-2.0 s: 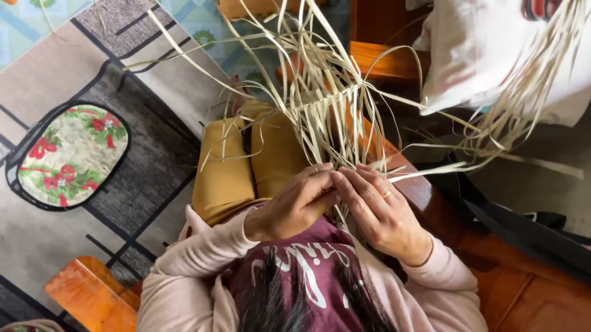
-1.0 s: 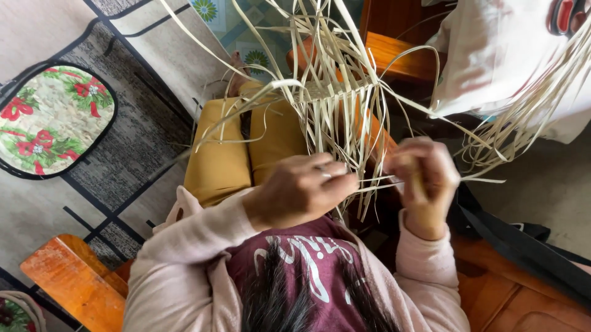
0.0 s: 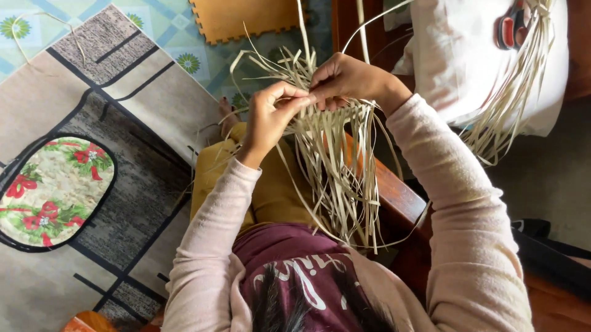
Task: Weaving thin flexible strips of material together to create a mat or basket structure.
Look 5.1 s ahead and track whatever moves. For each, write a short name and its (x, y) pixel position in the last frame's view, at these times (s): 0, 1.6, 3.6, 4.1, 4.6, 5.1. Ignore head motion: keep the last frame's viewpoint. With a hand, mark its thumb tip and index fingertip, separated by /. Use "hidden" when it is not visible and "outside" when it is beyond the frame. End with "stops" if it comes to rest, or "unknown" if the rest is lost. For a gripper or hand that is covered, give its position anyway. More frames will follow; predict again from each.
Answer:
partly woven bundle of pale palm strips: (332, 120) (328, 128) (328, 129) (330, 130) (332, 131) (335, 132)
left hand: (310, 101)/(308, 99) (297, 177)/(300, 180) (271, 128)/(269, 132) (254, 134)/(253, 134) (326, 127)/(320, 96) (245, 86)/(251, 81)
right hand: (309, 103)/(314, 106) (524, 42)/(519, 41) unknown

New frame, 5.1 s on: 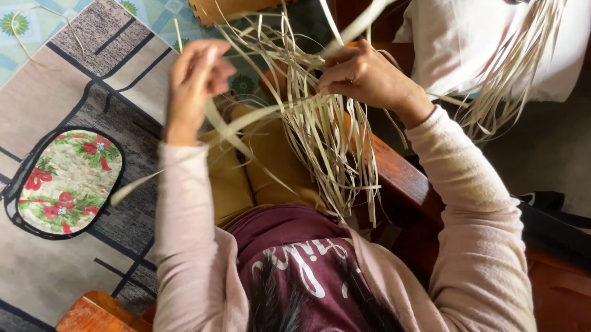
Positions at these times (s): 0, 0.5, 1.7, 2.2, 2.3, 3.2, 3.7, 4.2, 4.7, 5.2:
partly woven bundle of pale palm strips: (319, 105) (317, 111) (323, 127) (328, 108) (337, 108) (345, 108) (340, 98) (342, 97) (337, 104) (349, 101)
left hand: (219, 61)/(227, 56) (290, 130)/(289, 116) (297, 117)/(295, 118) (332, 93)/(328, 85) (336, 90)/(331, 81) (328, 94)/(326, 97) (319, 96)/(321, 98) (324, 96)/(322, 98) (329, 101)/(328, 101) (332, 105)/(329, 110)
right hand: (319, 89)/(322, 91) (309, 95)/(315, 93) (310, 112)/(310, 109) (341, 96)/(337, 84) (346, 89)/(344, 80) (330, 92)/(329, 84) (332, 117)/(333, 121) (336, 119)/(336, 114) (340, 97)/(337, 100) (360, 60)/(349, 66)

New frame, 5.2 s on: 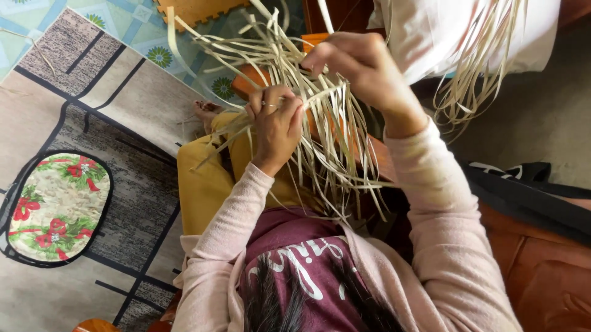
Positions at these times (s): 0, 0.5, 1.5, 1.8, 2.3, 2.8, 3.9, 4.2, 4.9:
partly woven bundle of pale palm strips: (316, 100) (309, 108) (299, 109) (303, 107) (302, 110) (303, 109) (293, 106) (296, 102) (295, 115)
left hand: (300, 105)/(299, 110) (300, 98)/(294, 98) (291, 88)/(282, 101) (307, 101)/(297, 102) (297, 96)/(286, 99) (302, 99)/(297, 100) (281, 93)/(280, 97) (287, 92)/(283, 98) (300, 102)/(289, 104)
right hand: (318, 57)/(308, 64) (287, 78)/(294, 78) (298, 104)/(293, 98) (299, 77)/(298, 85) (297, 76)/(307, 89) (288, 82)/(296, 84) (299, 127)/(294, 128) (304, 107)/(298, 107) (294, 82)/(292, 85)

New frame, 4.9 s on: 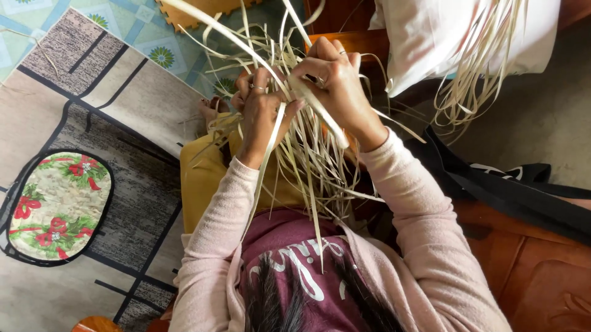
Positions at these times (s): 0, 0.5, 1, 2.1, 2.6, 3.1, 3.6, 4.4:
partly woven bundle of pale palm strips: (297, 113) (298, 110) (289, 110) (283, 102) (308, 103) (299, 99) (306, 95) (310, 95)
left hand: (303, 100)/(292, 102) (302, 97)/(295, 97) (291, 97)/(288, 97) (289, 91)/(297, 79) (310, 95)/(307, 95) (299, 84)/(304, 81) (306, 78)/(306, 75) (314, 90)/(307, 90)
right hand: (297, 80)/(295, 83) (299, 79)/(303, 82) (292, 122)/(302, 122) (297, 81)/(280, 82) (320, 54)/(318, 68) (309, 92)/(313, 91) (332, 57)/(326, 45) (310, 65)/(313, 71)

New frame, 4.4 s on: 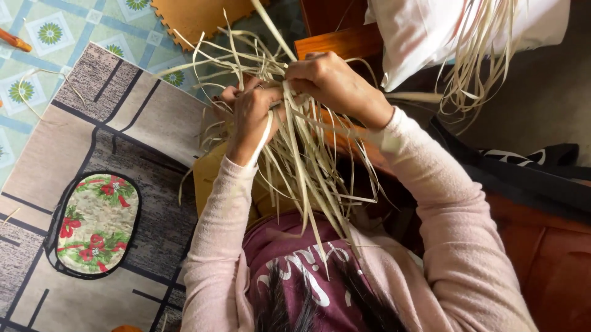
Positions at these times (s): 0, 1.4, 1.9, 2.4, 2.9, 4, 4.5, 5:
left hand: (299, 100)/(293, 101) (277, 91)/(283, 88) (275, 93)/(279, 97) (293, 98)/(293, 105) (293, 100)/(287, 91) (284, 94)/(284, 94) (288, 98)/(289, 94) (287, 101)/(293, 101)
right hand: (288, 78)/(291, 84) (298, 95)/(307, 107) (294, 101)/(292, 106) (301, 68)/(297, 79) (294, 93)/(292, 87) (302, 125)/(304, 128) (302, 104)/(303, 108) (301, 88)/(304, 95)

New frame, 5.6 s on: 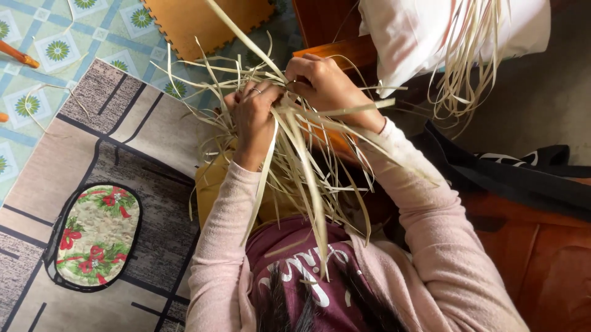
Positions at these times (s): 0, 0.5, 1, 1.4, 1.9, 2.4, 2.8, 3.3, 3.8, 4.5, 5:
partly woven bundle of pale palm strips: (288, 111) (277, 111) (292, 112) (302, 124) (284, 113) (278, 123) (270, 124) (266, 118) (280, 107) (279, 102) (284, 125)
left hand: (289, 94)/(289, 95) (287, 92)/(284, 99) (292, 100)/(291, 102) (307, 113)/(309, 121) (288, 100)/(284, 98) (296, 107)/(287, 107) (263, 55)/(245, 40) (180, 50)/(194, 58) (245, 110)/(240, 113) (254, 107)/(258, 108) (253, 120)/(258, 118)
right hand: (297, 84)/(294, 84) (290, 114)/(287, 108) (304, 89)/(307, 95) (291, 21)/(292, 28) (297, 104)/(294, 94) (279, 119)/(290, 113) (297, 124)/(305, 117) (296, 106)/(302, 102) (310, 94)/(320, 89) (313, 85)/(324, 63) (252, 104)/(259, 103)

